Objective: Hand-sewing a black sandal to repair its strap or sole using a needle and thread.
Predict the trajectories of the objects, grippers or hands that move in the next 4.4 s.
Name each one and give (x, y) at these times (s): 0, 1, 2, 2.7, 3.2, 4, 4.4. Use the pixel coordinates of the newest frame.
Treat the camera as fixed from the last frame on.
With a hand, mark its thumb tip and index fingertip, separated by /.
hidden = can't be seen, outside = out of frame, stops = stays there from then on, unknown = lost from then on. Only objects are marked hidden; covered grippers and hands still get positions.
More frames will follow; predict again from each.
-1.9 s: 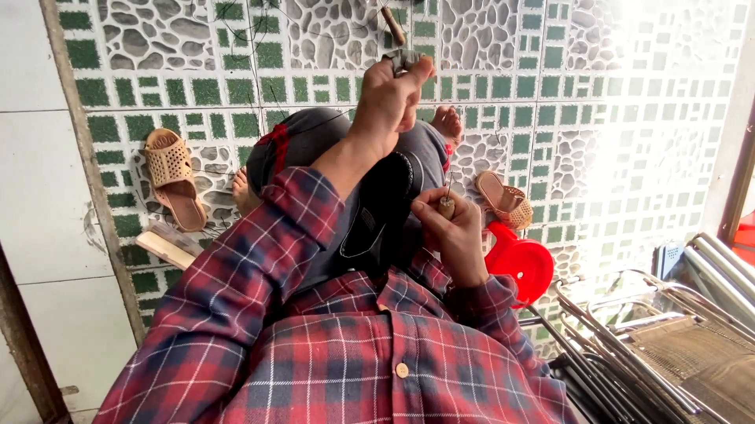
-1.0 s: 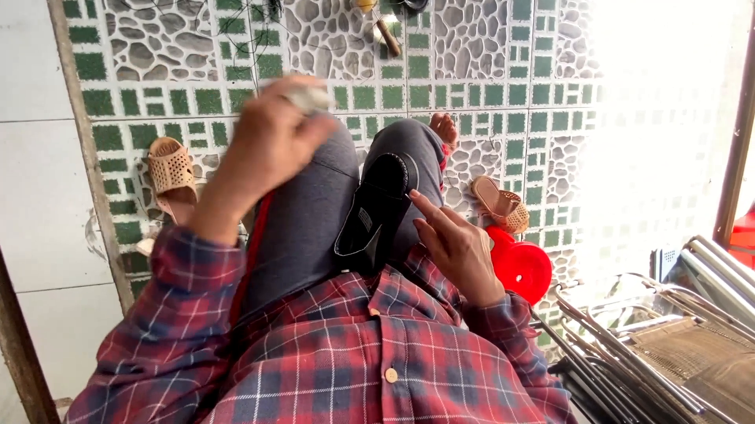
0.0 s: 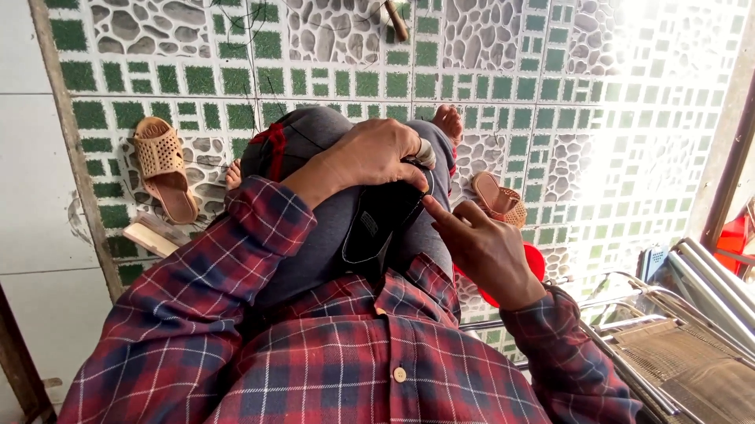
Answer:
sewing awl with wooden handle: hidden (433, 213) (461, 232) (424, 230) (421, 230) (419, 226) (717, 193)
black thread: hidden (408, 198) (414, 218) (399, 217) (398, 217) (394, 210) (414, 173)
left hand: (430, 189)/(405, 172) (411, 198)/(410, 196) (390, 216)/(387, 212) (395, 218)/(388, 228) (388, 216)/(383, 225) (386, 211)/(383, 222) (384, 192)/(387, 190)
right hand: (441, 226)/(424, 202) (435, 223)/(424, 205) (438, 235)/(442, 221) (419, 246)/(422, 225) (421, 249)/(421, 229) (417, 249)/(415, 226) (728, 182)/(724, 167)

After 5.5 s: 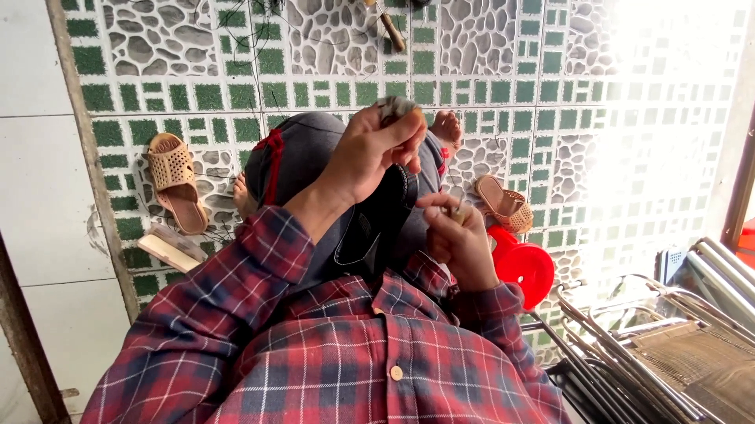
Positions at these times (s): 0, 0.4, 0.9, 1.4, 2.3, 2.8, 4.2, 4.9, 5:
black sandal: (377, 218) (382, 220) (380, 214) (365, 236) (354, 257) (367, 263) (377, 248) stops
sewing awl with wooden handle: (452, 211) (455, 209) (448, 211) (412, 211) (392, 227) (408, 243) (441, 265) (448, 255) (424, 261)
black thread: (415, 171) (420, 164) (416, 153) hidden hidden hidden hidden (300, 218) (303, 203)
left hand: (418, 116)/(420, 130) (450, 94)/(437, 114) (439, 69)/(425, 98) (342, 245)/(341, 227) (316, 271)/(323, 281) (304, 310)/(311, 311) unknown
right hand: (430, 212)/(421, 205) (431, 216)/(418, 208) (420, 211)/(414, 210) (390, 210)/(403, 168) (376, 233)/(384, 204) (388, 247)/(397, 213) (415, 269)/(415, 262) (438, 268)/(438, 242) (423, 275)/(422, 246)

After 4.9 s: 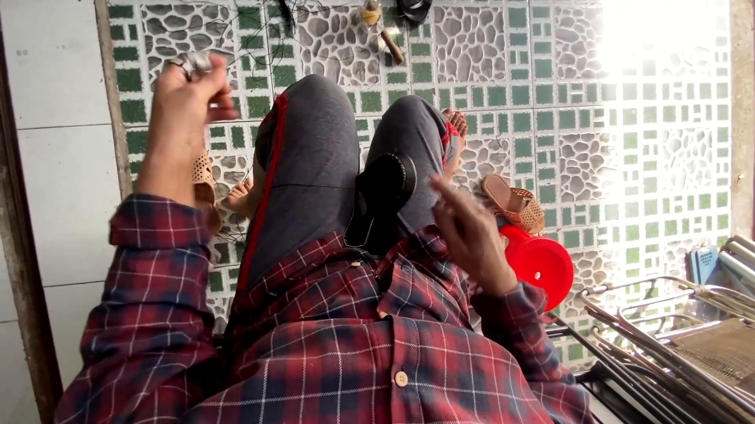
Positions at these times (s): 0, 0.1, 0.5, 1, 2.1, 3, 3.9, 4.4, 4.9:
sewing awl with wooden handle: (446, 192) (424, 208) (424, 195) hidden (422, 193) hidden (417, 187) (414, 188) (413, 195)
black thread: (307, 185) (310, 172) (293, 157) (302, 154) (302, 154) hidden (296, 165) (306, 161) (309, 157)
left hand: (228, 78)/(225, 68) (227, 92)/(213, 74) (393, 182)/(406, 179) (406, 177)/(413, 171) (410, 177)/(413, 171) (407, 175)/(407, 162) (384, 189)/(370, 193) (393, 183)/(391, 184) (388, 186)/(393, 169)
right hand: (437, 208)/(434, 178) (425, 223)/(421, 192) (426, 206)/(416, 183) (425, 217)/(421, 188) (427, 215)/(416, 185) (407, 223)/(410, 178) (416, 199)/(409, 183) (419, 203)/(408, 183) (435, 212)/(414, 187)

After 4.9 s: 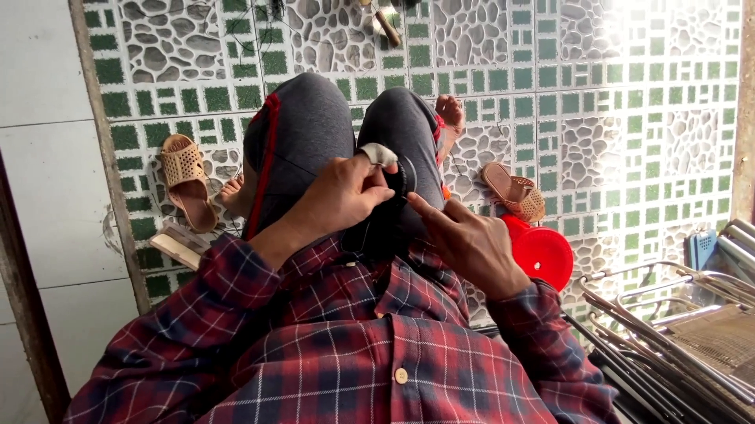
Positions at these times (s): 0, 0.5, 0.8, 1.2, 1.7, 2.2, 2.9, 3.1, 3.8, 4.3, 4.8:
sewing awl with wooden handle: (415, 203) (456, 223) (450, 227) (420, 235) (482, 193) (484, 192) (438, 204) (438, 197) (461, 199) (421, 201) (421, 198)
black thread: (304, 167) (303, 166) (304, 171) (302, 168) (301, 167) (310, 166) (391, 150) (393, 142) (308, 162) (331, 174) hidden
left hand: (388, 192)/(394, 175) (380, 199)/(379, 195) (379, 215)/(375, 209) (389, 211)/(384, 218) (375, 196)/(373, 202) (379, 196)/(375, 191) (399, 63)/(405, 74) (419, 47)/(425, 64) (128, 77)/(140, 83) (345, 150)/(341, 141) (403, 178)/(405, 160)
right hand: (438, 220)/(416, 195) (438, 239)/(442, 211) (419, 221)/(421, 213) (397, 239)/(404, 227) (495, 206)/(481, 187) (492, 203)/(494, 171) (407, 204)/(407, 203) (406, 197)/(407, 199) (482, 218)/(464, 191) (421, 221)/(409, 193) (425, 216)/(410, 191)

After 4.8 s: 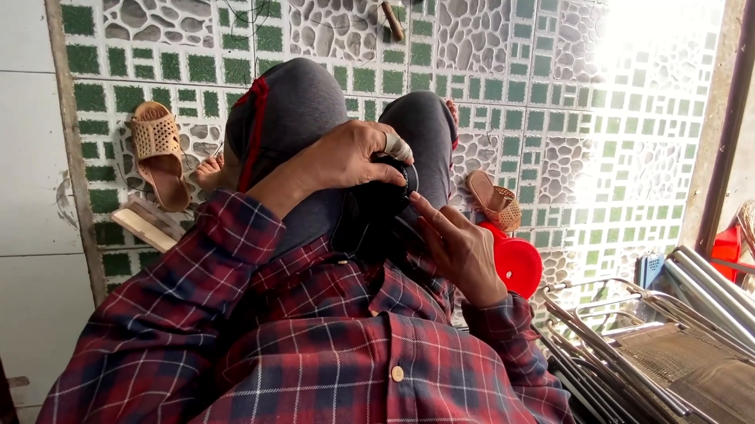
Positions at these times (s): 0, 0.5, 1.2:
left hand: (405, 184)/(409, 165) (419, 183)/(419, 163) (386, 202)/(383, 189)
right hand: (423, 225)/(412, 198) (438, 219)/(417, 196) (425, 216)/(418, 190)

